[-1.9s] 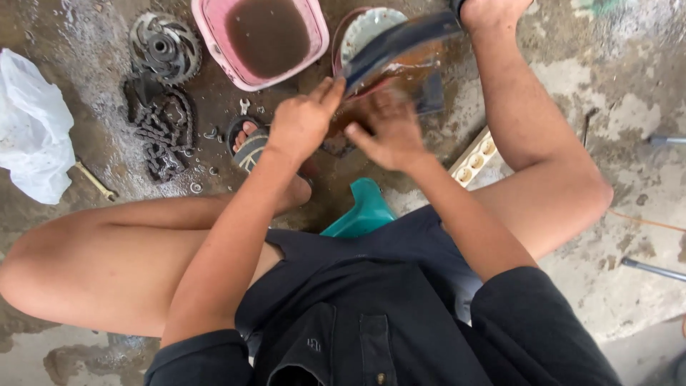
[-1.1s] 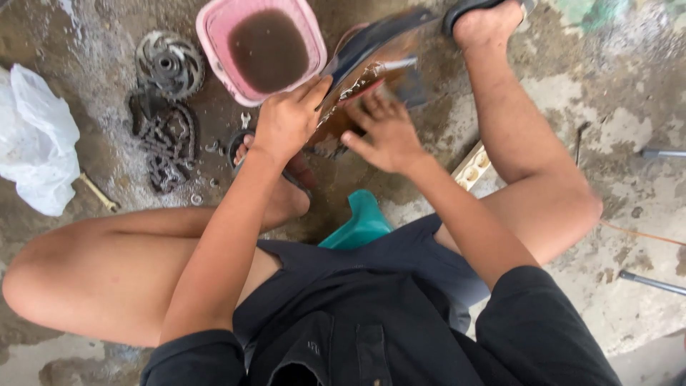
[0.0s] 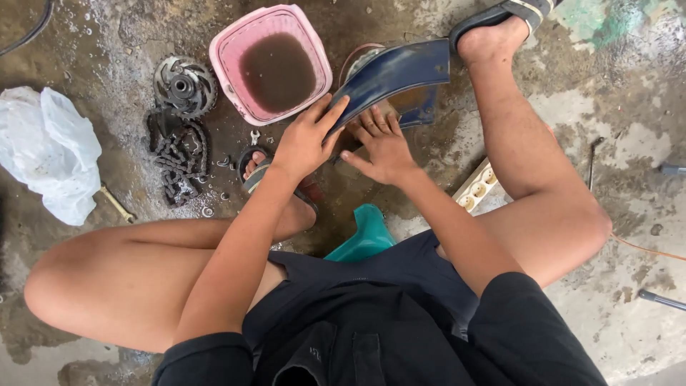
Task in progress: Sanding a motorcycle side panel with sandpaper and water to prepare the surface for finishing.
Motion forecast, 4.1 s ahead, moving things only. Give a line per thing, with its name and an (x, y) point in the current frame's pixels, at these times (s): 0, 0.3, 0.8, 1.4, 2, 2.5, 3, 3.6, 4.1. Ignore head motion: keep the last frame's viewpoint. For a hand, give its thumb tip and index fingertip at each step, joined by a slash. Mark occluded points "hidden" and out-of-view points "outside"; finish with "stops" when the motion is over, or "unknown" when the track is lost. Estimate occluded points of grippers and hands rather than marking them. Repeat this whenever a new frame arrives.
curved blue rusty metal panel: (377, 84) (394, 78) (396, 85) (389, 89) (386, 96) (390, 86) (392, 82) stops
reddish-brown sandpaper piece: (384, 97) (380, 104) (373, 115) (367, 125) (359, 135) (361, 129) (372, 120) (436, 82) hidden
left hand: (341, 124)/(346, 97) (330, 132)/(350, 93) (318, 140)/(348, 96) (329, 135)/(352, 94) (328, 134)/(348, 93) (330, 133)/(349, 89) (333, 137)/(348, 94) (330, 133)/(352, 94) (332, 129)/(356, 95)
right hand: (340, 155)/(350, 123) (352, 148)/(359, 120) (344, 159)/(347, 128) (365, 133)/(373, 111) (340, 181)/(331, 152) (344, 174)/(335, 150) (349, 165)/(346, 136) (388, 97)/(406, 87) (363, 122)/(368, 110)

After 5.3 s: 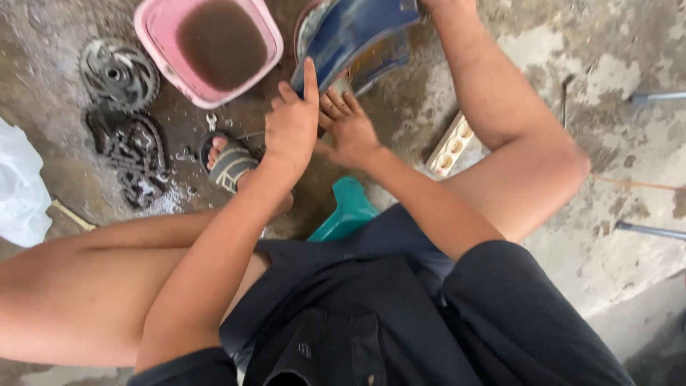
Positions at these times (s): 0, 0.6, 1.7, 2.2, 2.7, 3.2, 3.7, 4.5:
curved blue rusty metal panel: (356, 47) (354, 41) (353, 38) (351, 32) (352, 29) (351, 31) (354, 28) (356, 27)
reddish-brown sandpaper piece: (337, 90) (349, 81) (354, 81) (367, 68) (374, 63) (376, 72) (385, 57) (411, 38)
left hand: (293, 106)/(307, 63) (292, 113)/(306, 65) (292, 103)/(305, 61) (310, 109)/(305, 59) (298, 103)/(306, 58) (304, 97)/(308, 58) (298, 99)/(309, 59) (301, 111)/(309, 63)
right hand: (310, 144)/(310, 106) (326, 116)/(323, 102) (317, 128)/(329, 89) (318, 114)/(344, 67) (325, 114)/(352, 62) (323, 101)/(365, 65) (332, 89)/(369, 48) (352, 62)/(389, 31)

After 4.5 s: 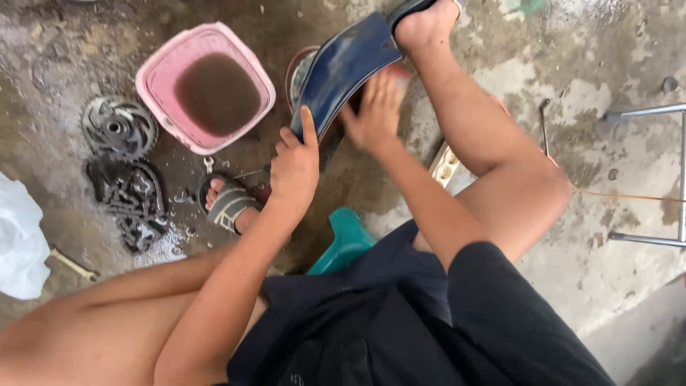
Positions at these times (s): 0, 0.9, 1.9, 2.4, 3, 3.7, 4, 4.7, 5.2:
curved blue rusty metal panel: (343, 75) (341, 82) (337, 86) (340, 76) (339, 83) (342, 83) (344, 81) (342, 88) (342, 93)
reddish-brown sandpaper piece: (394, 79) (376, 95) (400, 77) (399, 62) (394, 69) (353, 104) (345, 112) (333, 142) (334, 144)
right hand: (342, 103)/(374, 74) (324, 129)/(357, 93) (346, 102)/(382, 73) (352, 86)/(380, 58) (341, 104)/(370, 78) (325, 142)/(336, 106) (323, 152)/(327, 117) (304, 188)/(309, 149) (307, 188)/(315, 150)

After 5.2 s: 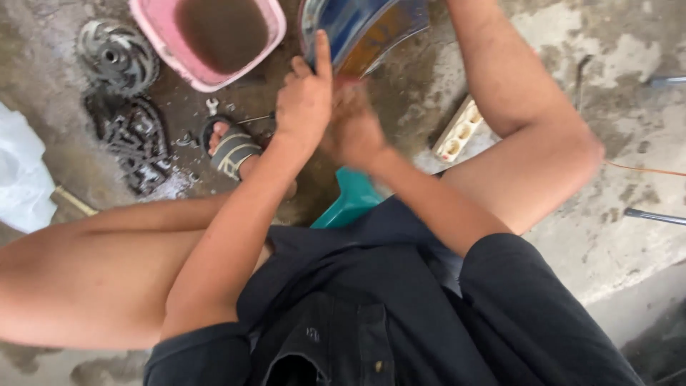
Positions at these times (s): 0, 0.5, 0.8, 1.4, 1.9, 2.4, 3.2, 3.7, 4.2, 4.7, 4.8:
curved blue rusty metal panel: (360, 26) (365, 22) (365, 22) (371, 10) (370, 9) (372, 10) (374, 9) outside (345, 18) stops
reddish-brown sandpaper piece: (347, 88) (354, 82) (353, 82) (360, 62) (364, 57) (409, 15) (412, 14) (378, 18) (387, 26) (434, 27) (435, 30)
left hand: (310, 82)/(319, 35) (314, 81)/(322, 29) (316, 79)/(320, 34) (310, 87)/(317, 34) (308, 79)/(319, 31) (312, 89)/(321, 38) (312, 83)/(325, 38) (307, 81)/(312, 22) (323, 90)/(300, 68) (311, 42)/(289, 21) (312, 29)/(279, 0)
right hand: (315, 135)/(326, 94) (317, 130)/(326, 88) (316, 131)/(322, 86) (324, 92)/(333, 64) (331, 94)/(340, 57) (363, 37)/(385, 9) (361, 40)/(380, 13) (338, 60)/(344, 25) (400, 41)/(394, 40) (443, 27)/(445, 2) (445, 28)/(447, 4)

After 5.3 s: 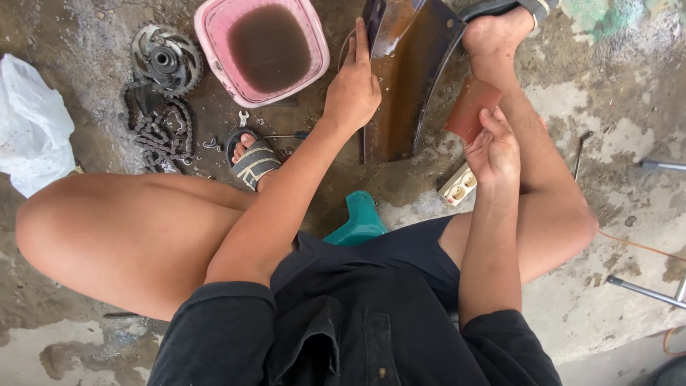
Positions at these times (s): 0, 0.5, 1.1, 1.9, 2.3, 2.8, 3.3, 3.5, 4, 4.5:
curved blue rusty metal panel: (402, 73) (394, 77) (389, 67) (397, 65) (400, 71) (401, 70) (407, 72) (406, 72) (405, 77) (402, 64)
reddish-brown sandpaper piece: (473, 109) (445, 119) (382, 117) (383, 95) (384, 80) (400, 55) (403, 68) (401, 74) (394, 96) (401, 76)
left hand: (370, 75)/(355, 22) (354, 73)/(342, 19) (349, 77)/(336, 32) (354, 73)/(349, 33) (356, 74)/(350, 35) (356, 81)/(350, 39) (361, 77)/(356, 40) (364, 79)/(354, 45) (363, 78)/(360, 40) (363, 81)/(340, 32)
right hand: (481, 111)/(481, 93) (441, 132)/(437, 120) (353, 141)/(364, 113) (365, 103)/(372, 88) (382, 81)/(372, 58) (395, 42)/(388, 38) (391, 60)/(405, 43) (390, 72)/(402, 66) (385, 93)/(387, 80) (386, 85)/(393, 72)

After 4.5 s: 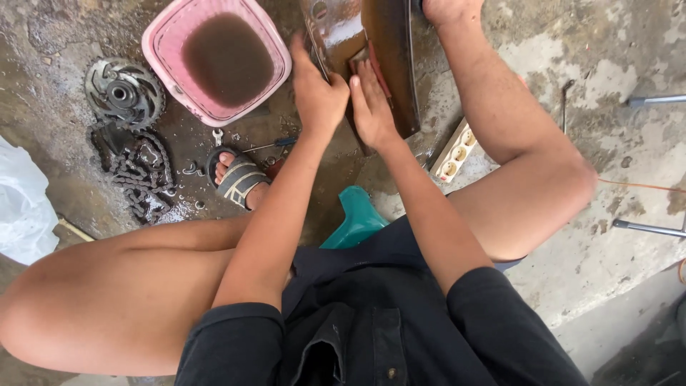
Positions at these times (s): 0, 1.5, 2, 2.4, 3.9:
curved blue rusty metal panel: (367, 51) (364, 60) (366, 61) (365, 63) (351, 49)
reddish-brown sandpaper piece: (369, 64) (351, 68) (356, 74) (367, 105) (387, 117)
left hand: (331, 77)/(296, 31) (320, 23)/outside (332, 31)/outside (331, 27)/outside outside
right hand: (354, 77)/(359, 61) (337, 97)/(348, 64) (375, 110)/(359, 82) (362, 128)/(369, 102) (378, 145)/(381, 118)

